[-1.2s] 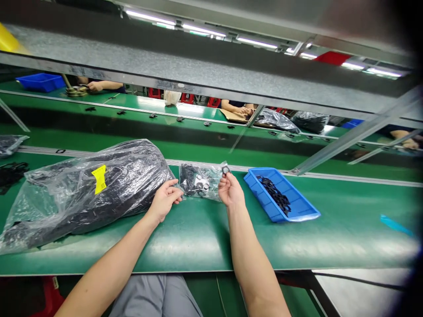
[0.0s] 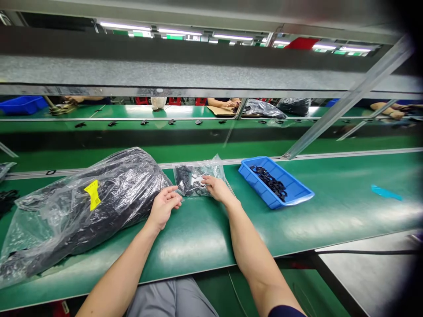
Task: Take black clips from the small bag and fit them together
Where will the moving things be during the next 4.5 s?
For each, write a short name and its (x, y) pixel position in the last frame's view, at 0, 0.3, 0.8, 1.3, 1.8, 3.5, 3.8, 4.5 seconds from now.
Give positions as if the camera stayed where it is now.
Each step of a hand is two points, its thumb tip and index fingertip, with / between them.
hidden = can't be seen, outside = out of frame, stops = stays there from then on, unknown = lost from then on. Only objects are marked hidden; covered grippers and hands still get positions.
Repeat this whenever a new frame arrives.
small black ring clip: hidden hidden hidden (208, 181) (206, 183) (210, 178) (207, 180) (194, 184)
left hand: (180, 197)/(178, 188) (181, 197)/(179, 189) (182, 198)/(181, 193) (183, 199)/(182, 195) (184, 202)/(184, 197) (50, 215)/(44, 223) unknown
right hand: (207, 187)/(200, 184) (204, 185)/(202, 184) (208, 183)/(206, 183) (206, 184)/(205, 179) (208, 183)/(204, 180) (206, 176)/(204, 178) (209, 175)/(204, 172) (196, 184)/(193, 180)

